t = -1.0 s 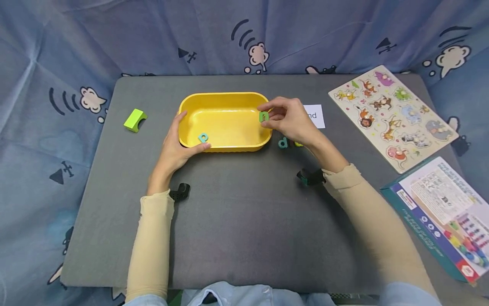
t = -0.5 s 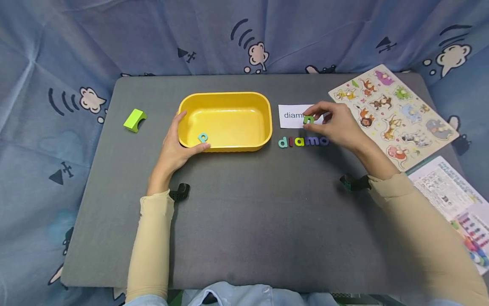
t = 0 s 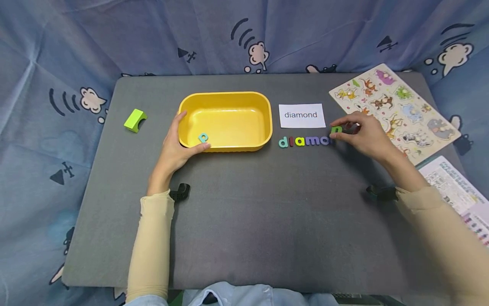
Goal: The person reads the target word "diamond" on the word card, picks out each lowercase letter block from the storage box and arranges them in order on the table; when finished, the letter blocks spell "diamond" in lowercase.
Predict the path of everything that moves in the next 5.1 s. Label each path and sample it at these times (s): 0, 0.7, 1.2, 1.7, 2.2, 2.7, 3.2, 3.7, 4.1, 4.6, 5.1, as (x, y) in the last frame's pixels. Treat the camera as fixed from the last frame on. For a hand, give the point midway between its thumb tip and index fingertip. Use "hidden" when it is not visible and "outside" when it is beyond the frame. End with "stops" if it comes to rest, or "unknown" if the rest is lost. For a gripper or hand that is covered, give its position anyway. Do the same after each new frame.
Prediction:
green letter n block: (336, 130) (336, 141) stops
teal letter d block: (203, 138) (203, 138) (203, 138) (203, 138) (203, 138) (203, 138) (202, 138) (205, 134) (219, 127) (262, 110) (316, 117)
right hand: (339, 130) (340, 141) (333, 134) (288, 114) (233, 123) (215, 133) (210, 137) (215, 134) (229, 127) (267, 112) (318, 118)

